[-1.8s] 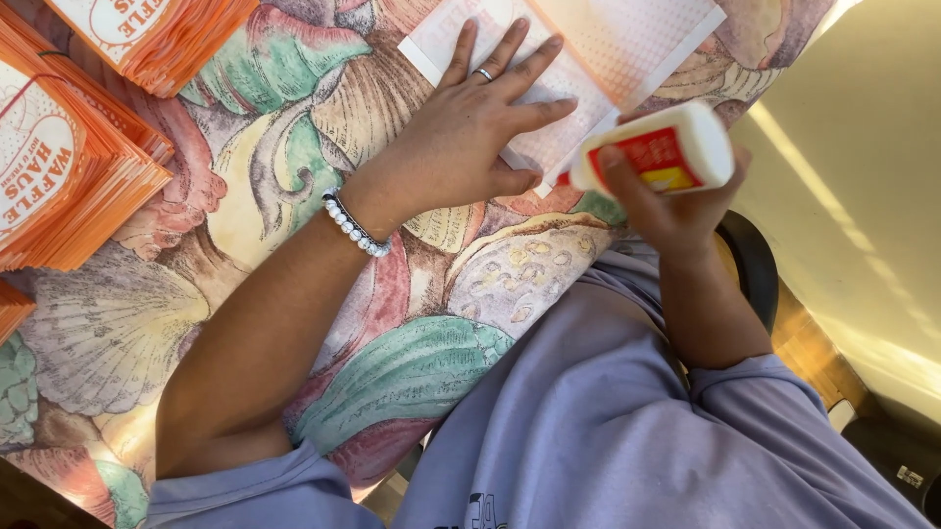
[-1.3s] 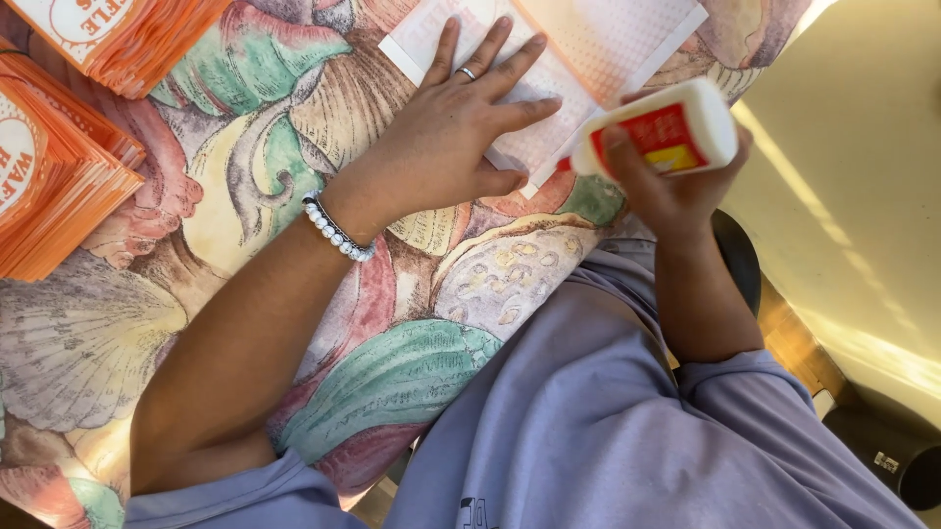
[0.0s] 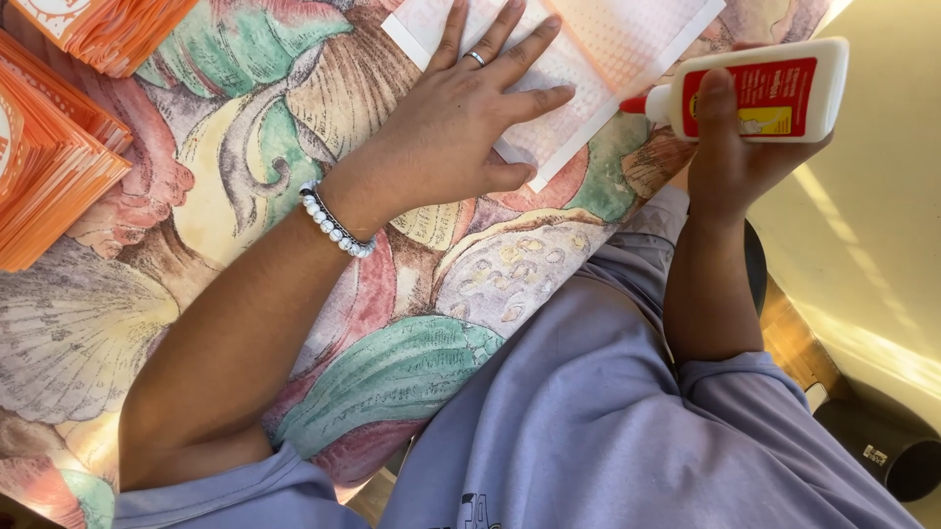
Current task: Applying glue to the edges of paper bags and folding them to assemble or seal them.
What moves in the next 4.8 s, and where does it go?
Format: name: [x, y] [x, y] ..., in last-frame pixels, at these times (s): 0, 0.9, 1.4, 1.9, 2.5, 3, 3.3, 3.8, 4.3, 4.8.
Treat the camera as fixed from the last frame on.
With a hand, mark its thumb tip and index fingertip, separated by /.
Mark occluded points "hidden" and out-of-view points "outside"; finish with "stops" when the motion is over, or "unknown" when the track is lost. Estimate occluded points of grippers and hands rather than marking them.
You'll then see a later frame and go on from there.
white glue bottle with red nozzle: [747, 96] [695, 139] [731, 110] [817, 77] [744, 166] [658, 181] [622, 212] [630, 197] [705, 165] [762, 130]
orange and white Waffle Haus paper bag: [559, 41] [557, 43] [562, 49] [550, 58] [542, 62] [543, 93] stops
left hand: [524, 171]/[567, 90] [528, 171]/[568, 92] [527, 169]/[569, 92] [555, 155]/[590, 90] [619, 98]/[621, 19] [526, 197]/[556, 135] stops
right hand: [720, 72]/[786, 70] [668, 116]/[703, 100] [704, 88]/[739, 75] [814, 58]/[837, 60] [707, 147]/[741, 123] [615, 167]/[643, 149] [584, 204]/[648, 179] [600, 177]/[641, 155] [676, 140]/[718, 128] [750, 107]/[781, 97]

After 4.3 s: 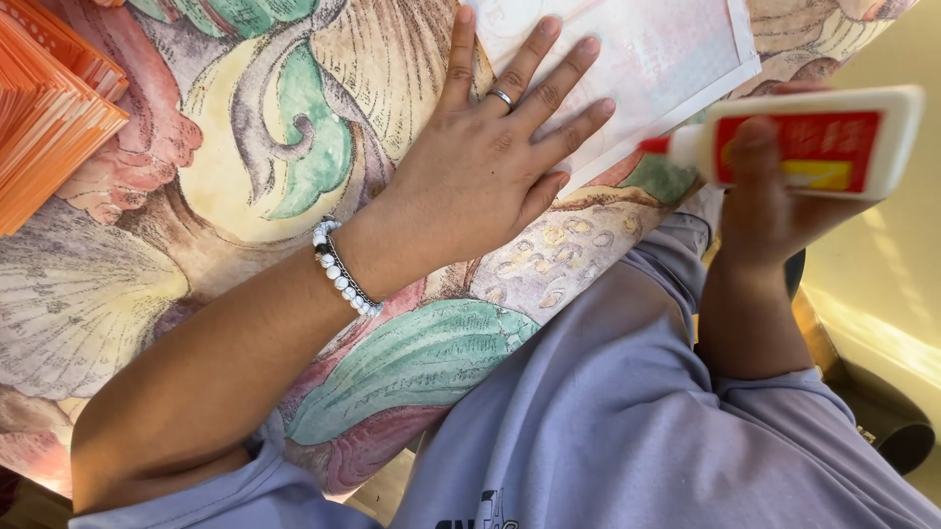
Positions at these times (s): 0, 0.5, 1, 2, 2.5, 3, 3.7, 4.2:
white glue bottle with red nozzle: [797, 144] [867, 104] [882, 99] outside outside outside stops
orange and white Waffle Haus paper bag: [612, 53] [611, 50] [608, 42] [607, 42] [637, 8] [648, 90] [651, 173] [766, 121]
left hand: [576, 174]/[617, 104] [578, 175]/[618, 103] [576, 174]/[619, 103] [575, 170]/[616, 98] [575, 205]/[623, 149] [578, 193]/[615, 153] [683, 149]/[657, 89] [723, 88]/[716, 98]
right hand: [760, 112]/[813, 100] [852, 76]/[892, 65] [861, 64]/[889, 62] outside/[936, 32] outside [683, 94]/outside [709, 68]/[697, 36] [828, 185]/outside

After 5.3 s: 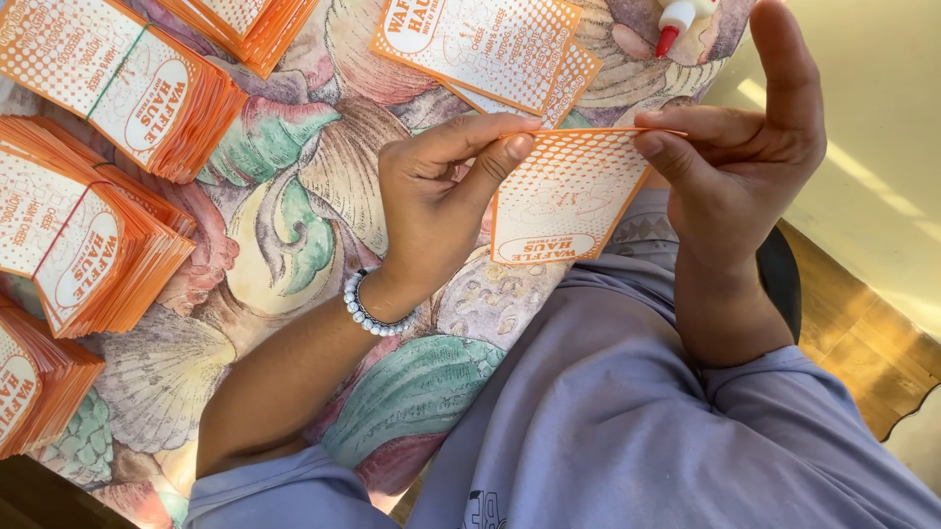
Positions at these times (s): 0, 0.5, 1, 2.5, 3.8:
orange and white Waffle Haus paper bag: [566, 191] [560, 184] [523, 130] [574, 137] [552, 170]
left hand: [525, 140]/[529, 124] [517, 135]/[522, 127] [434, 84]/[432, 69] [490, 95]/[495, 104] [495, 193]/[505, 160]
right hand: [638, 129]/[772, 22] [573, 159]/[611, 71] [580, 187]/[623, 74] [656, 87]/[724, 10] [669, 66]/[655, 75]

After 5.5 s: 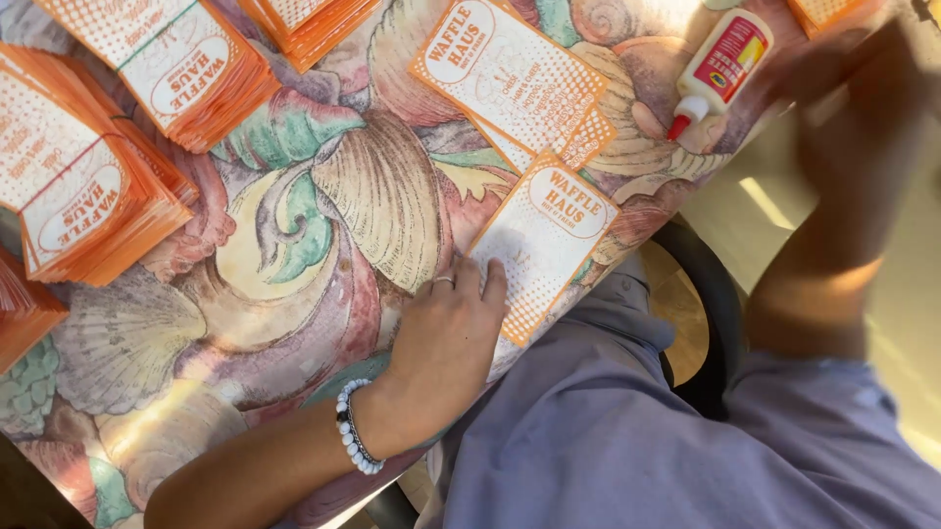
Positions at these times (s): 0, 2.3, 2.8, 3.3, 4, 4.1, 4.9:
white glue bottle with red nozzle: [725, 63] [725, 63] [725, 63] [725, 63] [725, 63] [725, 63] [805, 73]
orange and white Waffle Haus paper bag: [509, 76] [509, 76] [511, 71] [524, 81] [530, 131] [534, 139] [551, 139]
left hand: [475, 306]/[491, 263] [492, 231]/[496, 217] [520, 200]/[523, 133] [516, 182]/[516, 100] [490, 227]/[498, 194] [503, 260]/[532, 179] [542, 217]/[572, 157]

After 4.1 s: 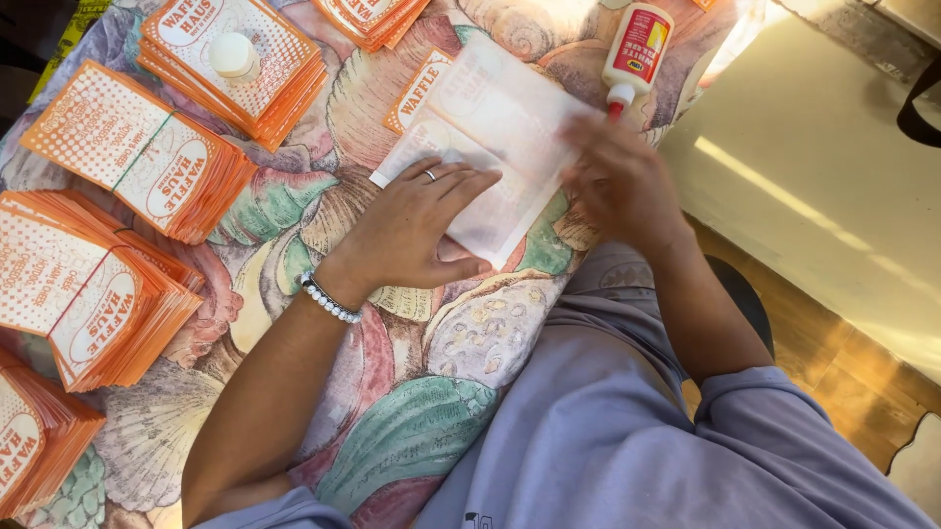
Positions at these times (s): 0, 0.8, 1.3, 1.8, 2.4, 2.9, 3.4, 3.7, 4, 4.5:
white glue bottle with red nozzle: [637, 50] [713, 32] [756, 143] [578, 238] [589, 234] [606, 222] [633, 192] [609, 225] [622, 211] [634, 192]
orange and white Waffle Haus paper bag: [488, 148] [505, 146] [505, 141] [509, 157] [511, 165] [513, 168] [513, 168] [513, 167] [511, 164] [508, 161]
left hand: [490, 262]/[497, 184] [517, 217]/[530, 157] [511, 244]/[532, 175] [502, 259]/[533, 188] [500, 250]/[535, 187] stops
right hand: [569, 157]/[564, 128] [736, 50]/[736, 29] [708, 155]/[754, 113] [543, 237]/[572, 212] [566, 227]/[622, 208] [578, 216]/[618, 197] [606, 186]/[647, 170] [583, 211]/[606, 196] [600, 194]/[630, 179] [612, 184]/[641, 168]

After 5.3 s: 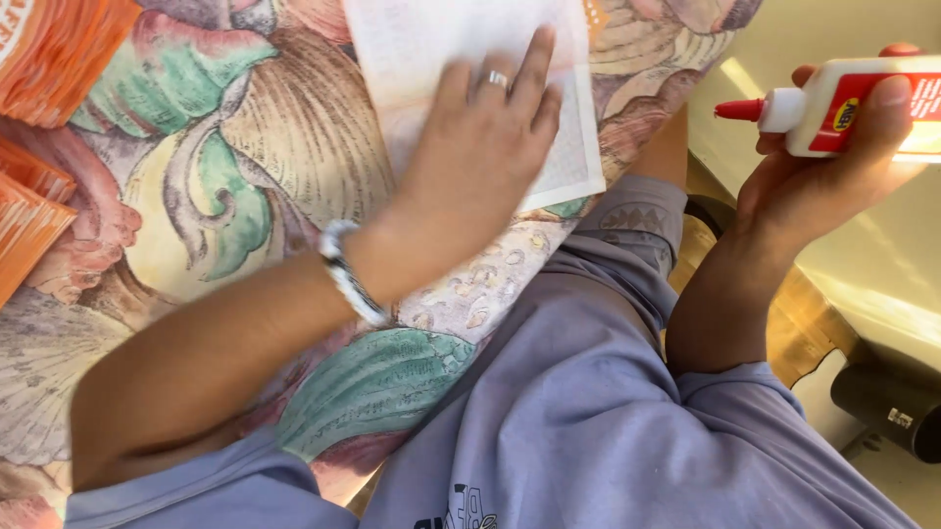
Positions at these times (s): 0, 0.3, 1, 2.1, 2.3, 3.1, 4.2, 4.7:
white glue bottle with red nozzle: [868, 109] [832, 139] [680, 178] [653, 205] [613, 237] [687, 184] [759, 123] hidden
orange and white Waffle Haus paper bag: [478, 73] [485, 70] [489, 89] [504, 105] [505, 104] [497, 100] [491, 95] [490, 83]
left hand: [526, 155]/[560, 91] [569, 122]/[586, 41] [513, 207]/[530, 129] [509, 208]/[528, 132] [509, 210]/[527, 134] [511, 208]/[531, 128] stops
right hand: [891, 93]/[886, 61] [807, 153]/[841, 103] [627, 158]/[666, 144] [604, 189]/[647, 176] [568, 225]/[605, 199] [652, 153]/[698, 140] [733, 95]/[758, 76] unknown

